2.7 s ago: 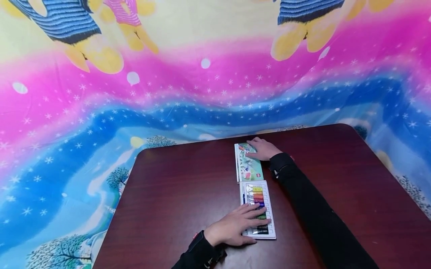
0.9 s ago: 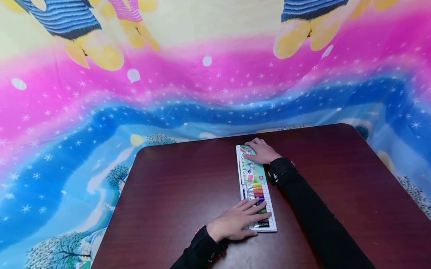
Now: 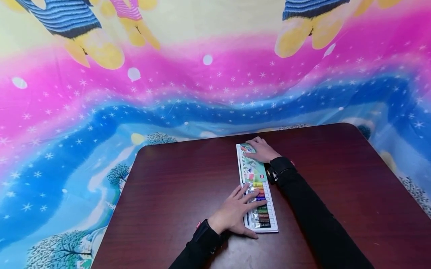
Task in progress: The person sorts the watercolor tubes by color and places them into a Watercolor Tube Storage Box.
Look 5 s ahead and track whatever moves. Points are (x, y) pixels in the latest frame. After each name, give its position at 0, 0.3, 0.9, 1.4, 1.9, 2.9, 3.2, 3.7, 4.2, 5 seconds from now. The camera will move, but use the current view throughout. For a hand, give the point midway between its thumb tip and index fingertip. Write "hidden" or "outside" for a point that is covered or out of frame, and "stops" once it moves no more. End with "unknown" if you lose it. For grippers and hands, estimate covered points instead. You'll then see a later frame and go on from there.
green illustrated watercolor box sleeve: (251, 162) (251, 162) (251, 160) (251, 161) (251, 161) (251, 163) (252, 165) (252, 167) (252, 171) (253, 173)
white tray of watercolor tubes: (259, 206) (260, 206) (259, 205) (259, 205) (259, 205) (259, 205) (259, 201) (259, 200) (258, 196) (259, 200)
left hand: (263, 219) (262, 219) (262, 219) (261, 214) (259, 213) (257, 212) (259, 210) (255, 206) (253, 202) (252, 197)
right hand: (246, 148) (247, 146) (246, 145) (246, 145) (246, 145) (246, 148) (247, 150) (247, 152) (247, 155) (248, 157)

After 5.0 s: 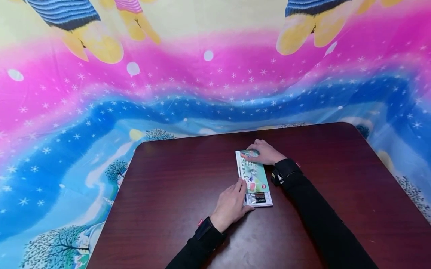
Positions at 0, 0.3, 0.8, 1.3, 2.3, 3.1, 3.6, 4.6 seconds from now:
left hand: (250, 195) (250, 194) (250, 192) (249, 191) (248, 192) (243, 190) (242, 187) (231, 182)
right hand: (247, 155) (248, 156) (248, 158) (248, 158) (256, 170) (250, 182) (264, 180) (268, 177)

